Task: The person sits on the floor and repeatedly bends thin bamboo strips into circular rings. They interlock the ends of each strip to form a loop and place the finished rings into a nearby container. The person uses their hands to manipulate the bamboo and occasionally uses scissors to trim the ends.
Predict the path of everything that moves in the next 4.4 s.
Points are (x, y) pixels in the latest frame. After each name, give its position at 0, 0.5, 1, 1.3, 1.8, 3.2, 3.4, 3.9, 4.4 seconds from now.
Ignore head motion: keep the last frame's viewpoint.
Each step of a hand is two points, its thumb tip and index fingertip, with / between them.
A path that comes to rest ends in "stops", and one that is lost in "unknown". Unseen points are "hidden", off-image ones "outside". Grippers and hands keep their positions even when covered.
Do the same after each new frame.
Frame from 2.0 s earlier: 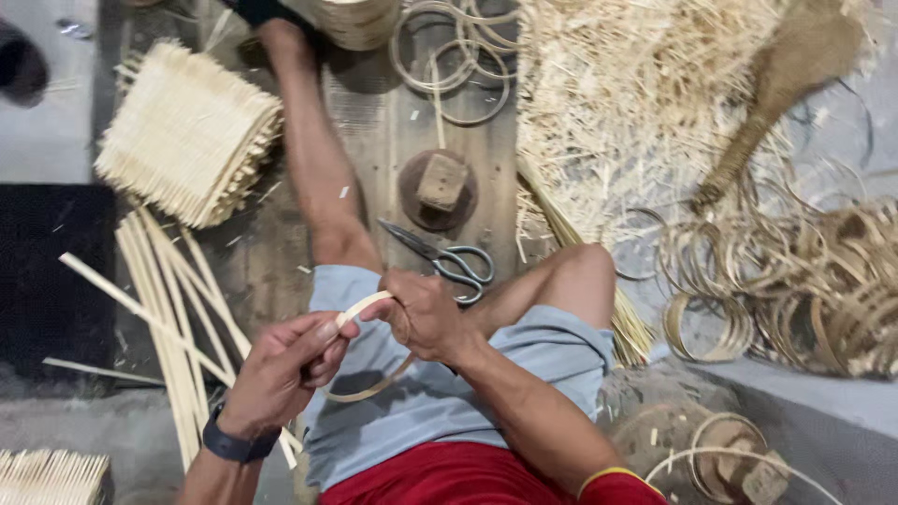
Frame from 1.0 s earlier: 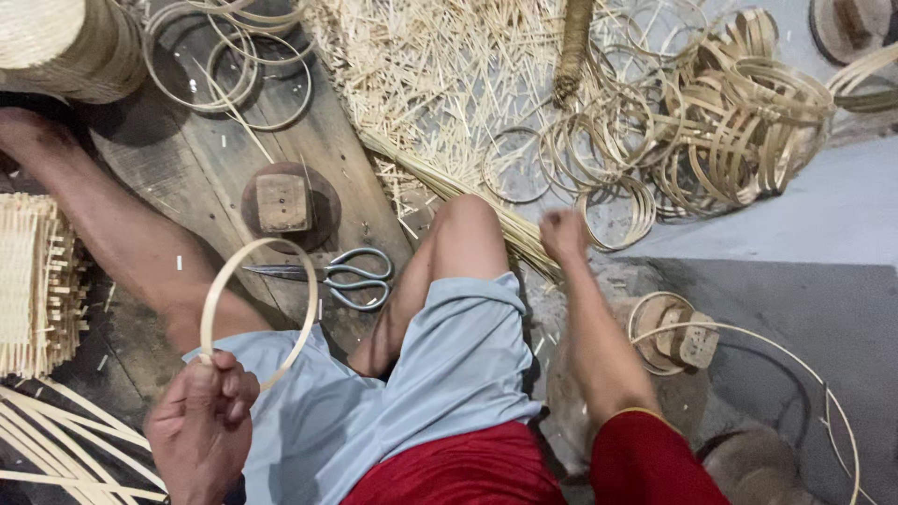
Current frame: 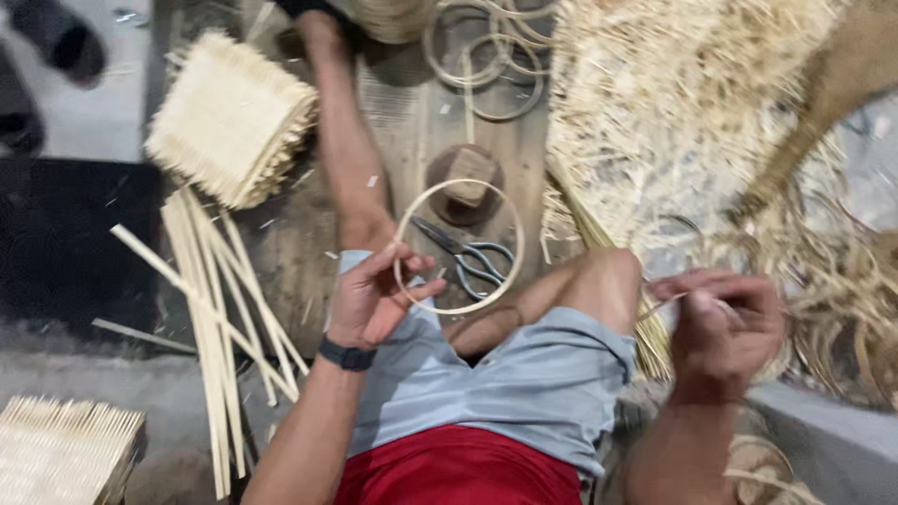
pale bamboo ring: (459, 245) (438, 224) (455, 240) (494, 281) (427, 241) (399, 231) (400, 236) (414, 248) (477, 287)
thin bamboo binding strip: (673, 299) (442, 269) (452, 291) (458, 291) (433, 227) (426, 276) (425, 282) (428, 288) (440, 288)
left hand: (386, 252)/(402, 257) (418, 277)/(431, 271) (419, 283)/(436, 289) (459, 315)/(471, 318) (431, 280)/(439, 285) (392, 286)/(402, 275) (395, 286)/(404, 278) (395, 289)/(406, 288) (441, 318)/(447, 328)
right hand: (704, 293)/(711, 298) (458, 277)/(460, 273) (465, 288)/(467, 284) (452, 269)/(457, 268) (440, 289)/(439, 287) (439, 286)/(433, 283) (442, 296)/(435, 290) (442, 302)/(436, 302) (437, 269)/(439, 272)

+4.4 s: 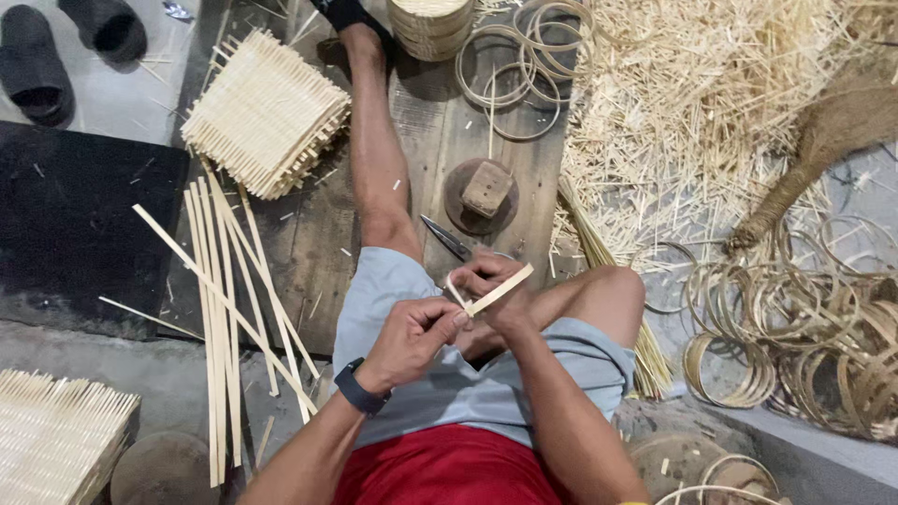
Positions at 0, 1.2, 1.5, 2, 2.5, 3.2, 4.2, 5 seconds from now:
pale bamboo ring: (498, 290) (527, 311) (465, 267) (497, 276) (456, 250) (522, 309) (493, 275) (456, 330)
thin bamboo binding strip: (456, 292) (488, 253) (442, 280) (431, 268) (421, 257) (450, 256) (488, 282) (447, 399)
left hand: (462, 317)/(465, 328) (480, 335)/(494, 339) (455, 317)/(463, 306) (454, 316)/(469, 323) (454, 312)/(461, 299) (477, 333)/(481, 346) (455, 294)/(452, 277) (461, 295)/(468, 292)
right hand: (455, 273)/(456, 277) (478, 265)/(462, 285) (492, 311)/(487, 305) (497, 292)/(482, 280) (466, 321)/(467, 307) (448, 275)/(442, 290) (454, 285)/(437, 280) (467, 306)/(469, 296)

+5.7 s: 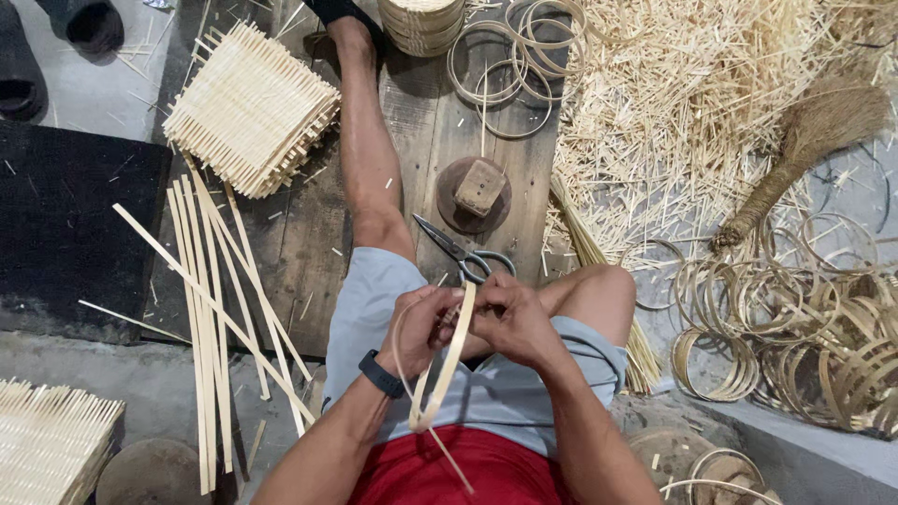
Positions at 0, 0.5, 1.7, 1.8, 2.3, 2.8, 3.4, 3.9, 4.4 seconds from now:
pale bamboo ring: (443, 355) (415, 260) (336, 226) (400, 276) (443, 360) (429, 333) (421, 331) hidden hidden
thin bamboo binding strip: (407, 386) (392, 245) (478, 263) (488, 265) (446, 319) (465, 280) (484, 243) (513, 260) (493, 299)
yellowish flat bamboo strip: (217, 309) (217, 309) (217, 309) (217, 309) (217, 309) (217, 309) (217, 309) (217, 309) (176, 281)
left hand: (453, 294)/(454, 308) (391, 280)/(391, 261) (344, 265)/(347, 255) (367, 262)/(379, 257) (411, 228)/(424, 294) (411, 259)/(414, 286) (393, 269)/(381, 290) (300, 282)/(276, 279) (241, 318)/(223, 324)
right hand: (468, 316)/(467, 304) (407, 276)/(403, 289) (559, 258)/(549, 245) (498, 261)/(485, 247) (425, 304)/(431, 291) (452, 271)/(452, 275) (461, 288)/(460, 294) (546, 167)/(531, 166) (461, 253)/(454, 257)

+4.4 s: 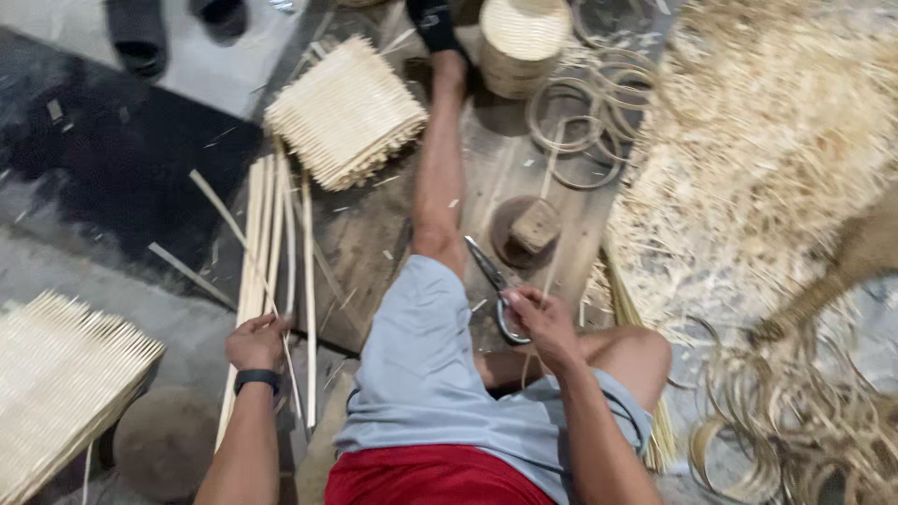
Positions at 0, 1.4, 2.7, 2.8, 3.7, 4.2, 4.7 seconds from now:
thin bamboo binding strip: (530, 344) (487, 340) (455, 300) (466, 303) (459, 315) (480, 294) (524, 307)
yellowish flat bamboo strip: (250, 257) (416, 309) (446, 258) (448, 259) (500, 320) (478, 298) (569, 373)
left hand: (291, 304)/(272, 305) (387, 276)/(402, 280) (428, 296)/(440, 304) (429, 296)/(441, 303) (458, 338)/(463, 355) (475, 327)/(469, 333) (500, 375)/(506, 389)
right hand: (510, 293)/(501, 294) (464, 304)/(451, 284) (488, 313)/(487, 309) (491, 316)/(488, 312) (461, 299)/(473, 312) (487, 314)/(493, 303) (501, 313)/(497, 317)

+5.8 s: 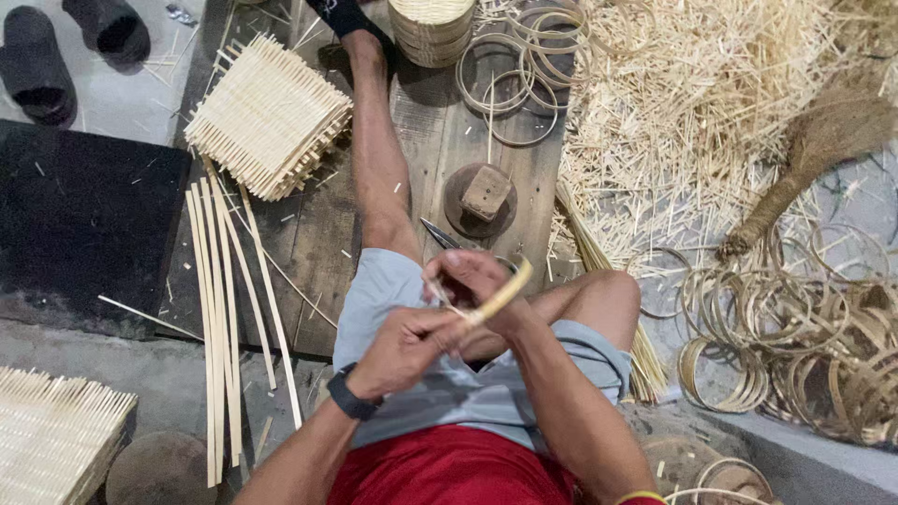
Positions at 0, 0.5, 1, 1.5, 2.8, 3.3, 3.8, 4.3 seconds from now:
thin bamboo binding strip: (442, 296) (441, 301) (387, 298) (458, 255) hidden (398, 304) (404, 355) (463, 420)
yellowish flat bamboo strip: (498, 295) (452, 252) (412, 251) (421, 267) (397, 351) (387, 269) (377, 269) (331, 218)
left hand: (458, 329)/(472, 323) (421, 297)/(430, 304) (434, 311)/(441, 299) (389, 295)/(380, 277) (396, 290)/(394, 305) (364, 281)/(359, 265) (347, 273)/(344, 260) (374, 291)/(377, 281)
right hand: (448, 287)/(437, 290) (454, 318)/(451, 309) (441, 306)/(436, 290) (391, 285)/(379, 279) (415, 309)/(414, 299) (392, 282)/(399, 302) (413, 385)/(435, 386) (447, 349)/(457, 376)

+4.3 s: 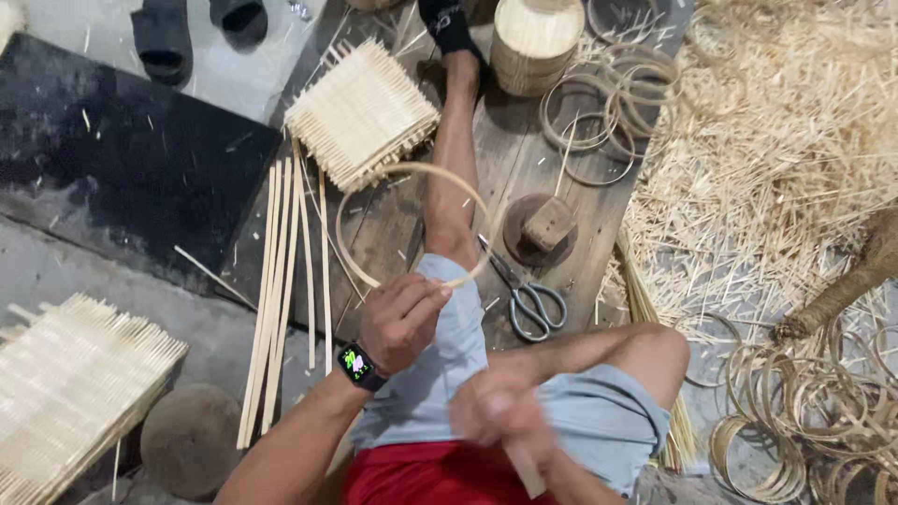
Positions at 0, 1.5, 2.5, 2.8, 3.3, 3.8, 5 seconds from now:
thin bamboo binding strip: (519, 456) hidden hidden (677, 283) (584, 265) (422, 357) (493, 293)
yellowish flat bamboo strip: (414, 229) (493, 347) hidden hidden hidden hidden hidden
pale flat bamboo strip: hidden hidden (484, 270) (494, 290) (444, 316) (426, 303) (467, 244)
left hand: (438, 306)/(444, 298) (425, 265)/(418, 276) (373, 318)/(376, 311) (325, 328)/(327, 323) (349, 262)/(370, 254) (446, 289)/(436, 301) (440, 281)/(450, 286)
right hand: (516, 382)/(516, 409) (535, 305)/(531, 288) (579, 244)/(583, 224) (626, 254)/(652, 240) (515, 262)/(523, 238) (470, 304)/(439, 294) (516, 304)/(519, 297)

